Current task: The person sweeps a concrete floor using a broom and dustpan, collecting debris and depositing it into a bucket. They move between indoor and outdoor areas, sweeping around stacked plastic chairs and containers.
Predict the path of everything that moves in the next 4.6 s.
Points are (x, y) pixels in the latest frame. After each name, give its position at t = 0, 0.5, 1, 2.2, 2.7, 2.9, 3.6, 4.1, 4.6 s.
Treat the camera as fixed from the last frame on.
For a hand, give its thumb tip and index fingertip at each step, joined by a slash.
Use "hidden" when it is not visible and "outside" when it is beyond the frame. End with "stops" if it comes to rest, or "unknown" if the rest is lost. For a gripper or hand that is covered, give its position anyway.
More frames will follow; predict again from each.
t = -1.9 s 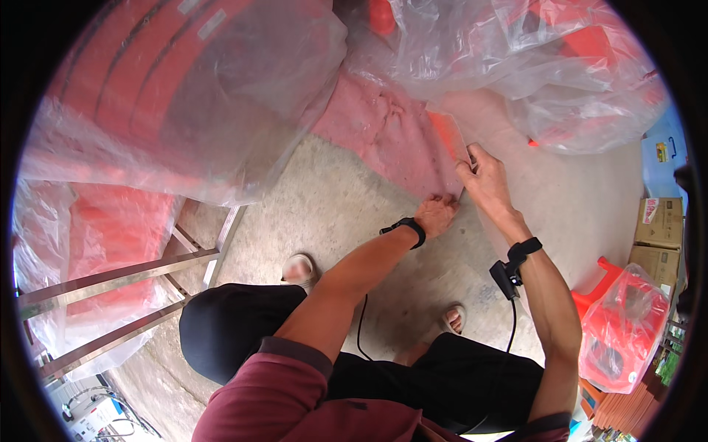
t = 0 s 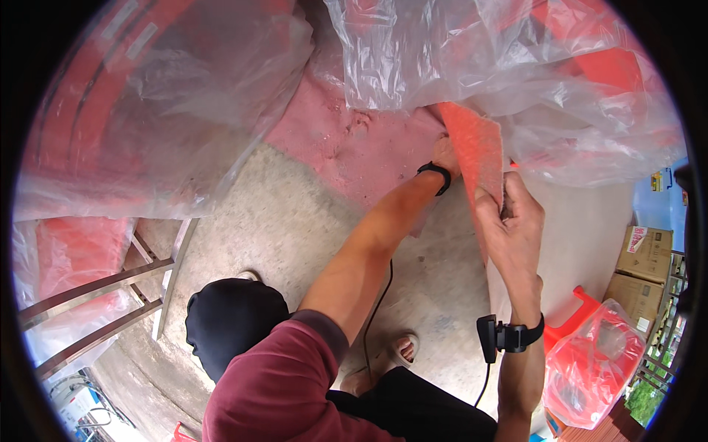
pinkish-red floor mat: (553, 221) (552, 224) (521, 222) (556, 122) stops
left hand: (465, 153)/(465, 142) (454, 175)/(457, 162) (390, 257)/(393, 252) (351, 346)/(348, 334) unknown
right hand: (485, 194)/(488, 194) (471, 202)/(478, 201) (417, 212)/(423, 207) (594, 404)/(565, 370) unknown

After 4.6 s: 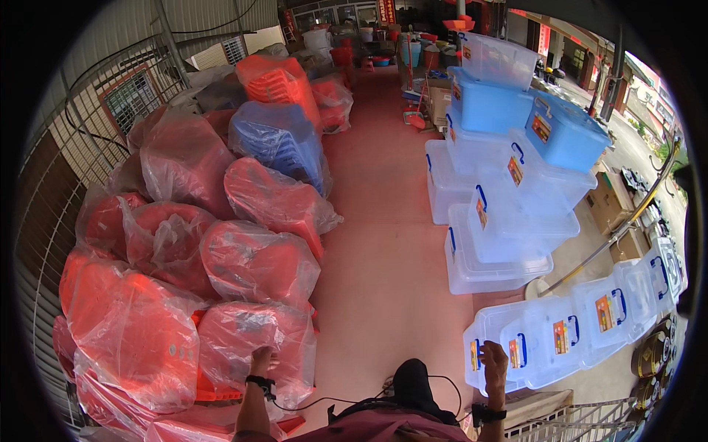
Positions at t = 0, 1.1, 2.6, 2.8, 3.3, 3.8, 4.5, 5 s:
red broom with patterned handle: hidden (425, 104) (425, 104) (425, 104) (427, 106) (406, 113) (389, 121) (388, 126)
left hand: (269, 349)/(272, 352) (369, 122)/(381, 125) (383, 82)/(385, 85) (382, 85)/(383, 87) (390, 78)/(390, 81) (397, 76)/(400, 78) (395, 74)/(397, 76) (400, 81)/(399, 84)
right hand: (486, 348)/(484, 343) (375, 126)/(375, 125) (425, 73)/(425, 74) (429, 69)/(429, 70) (431, 65)/(434, 67) (401, 71)/(400, 70) (428, 94)/(431, 95) (423, 88)/(425, 90)

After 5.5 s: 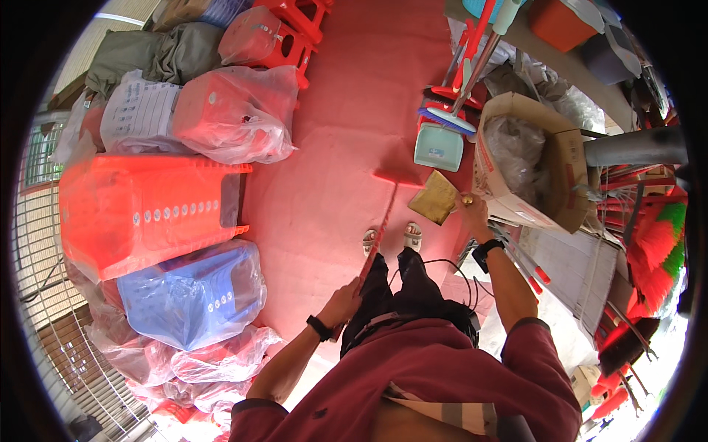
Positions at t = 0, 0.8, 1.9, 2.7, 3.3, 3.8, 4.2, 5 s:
red broom with patterned handle: (379, 235) (384, 249) (293, 340) (310, 392) (291, 390) (291, 387) (286, 385) (299, 421)
brass-colored long-handled dustpan: (437, 198) (435, 198) (334, 232) (291, 317) (286, 345) (284, 343) (284, 344) (284, 353)
left hand: (358, 296)/(359, 283) (356, 322)/(357, 303) (284, 382)/(288, 381) (300, 415)/(303, 415) (287, 418)/(286, 414) (294, 424)/(291, 418) (290, 420)/(285, 415) outside
right hand: (456, 196)/(462, 195) (456, 199)/(460, 200) (297, 243)/(307, 240) (238, 342)/(241, 336) (242, 374)/(245, 368) (243, 377)/(245, 371) (242, 378)/(244, 372) (245, 391)/(246, 387)

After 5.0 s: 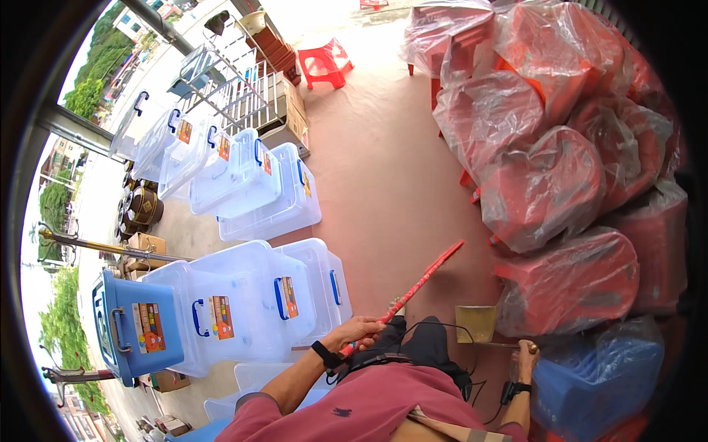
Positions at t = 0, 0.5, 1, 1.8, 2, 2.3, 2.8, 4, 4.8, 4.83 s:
red broom with patterned handle: (413, 291) (338, 192) (317, 121) (319, 62) (324, 56) (344, 56) (345, 49) (324, 34) stops
brass-colored long-handled dustpan: (476, 325) (445, 246) (406, 142) (382, 77) stops
left hand: (382, 325)/(384, 326) (332, 225)/(331, 232) (308, 148)/(309, 152) (304, 74)/(306, 78) (313, 68)/(311, 70) (330, 64)/(331, 69) (324, 52)/(326, 60) (309, 35)/(309, 38) (321, 33)/(320, 35) (322, 33)/(321, 35)
right hand: (523, 340)/(522, 342) (503, 253)/(503, 257) (448, 132)/(449, 137) (402, 66)/(405, 70) (397, 60)/(399, 64) (390, 55)/(394, 60) (388, 57)/(392, 60) (353, 70)/(354, 79) (368, 73)/(371, 81) (373, 70)/(375, 77)

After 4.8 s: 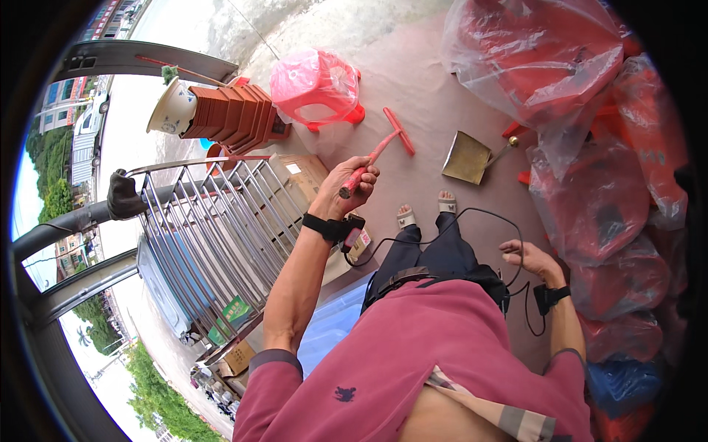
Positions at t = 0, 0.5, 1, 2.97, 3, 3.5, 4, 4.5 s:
red broom with patterned handle: (375, 155) (386, 145) (401, 164) (408, 198) (410, 196) (431, 165) (417, 200) (426, 162)
left hand: (367, 156)/(368, 162) (382, 145)/(386, 151) (396, 189)/(393, 191) (364, 259)/(363, 243) (366, 256)/(365, 235) (432, 189)/(436, 174) (425, 171)/(432, 185) (435, 170)/(441, 186)
right hand: (506, 258)/(503, 252) (373, 212)/(365, 203) (363, 238)/(358, 242) (559, 110)/(548, 106) (545, 112)/(534, 109) (430, 70)/(425, 69) (404, 87)/(395, 94) (423, 93)/(415, 99)

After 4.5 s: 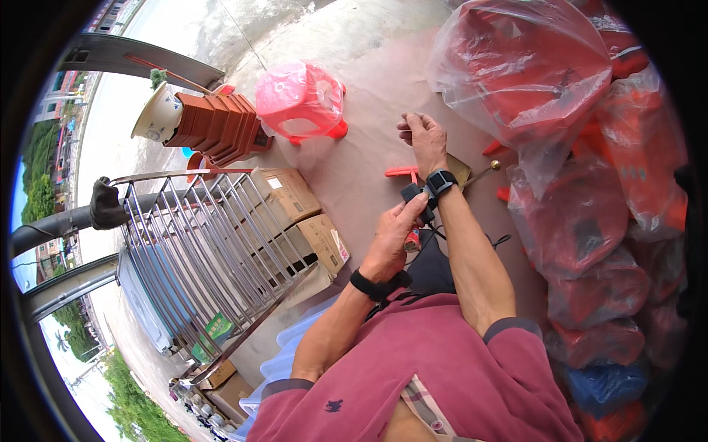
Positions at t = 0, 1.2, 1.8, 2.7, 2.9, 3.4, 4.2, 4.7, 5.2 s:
red broom with patterned handle: (413, 188) (398, 217) (356, 88) (336, 69) (333, 50) (333, 13) outside outside outside
brass-colored long-handled dustpan: (458, 172) (457, 173) (447, 147) (403, 77) (404, 72) (392, 41) (402, 7) (409, 15) (410, 12)
left hand: (421, 196)/(426, 212) (371, 255)/(377, 257) (342, 151)/(342, 144) (279, 113)/(289, 109) (283, 94)/(291, 91) (294, 45)/(297, 49) outside outside outside
right hand: (412, 117)/(403, 123) (478, 177)/(491, 161) (478, 123)/(480, 130) (431, 65)/(436, 75) (433, 62)/(437, 73) (433, 38)/(433, 48) (421, 11)/(417, 18) (413, 17)/(407, 24) (398, 8)/(394, 15)

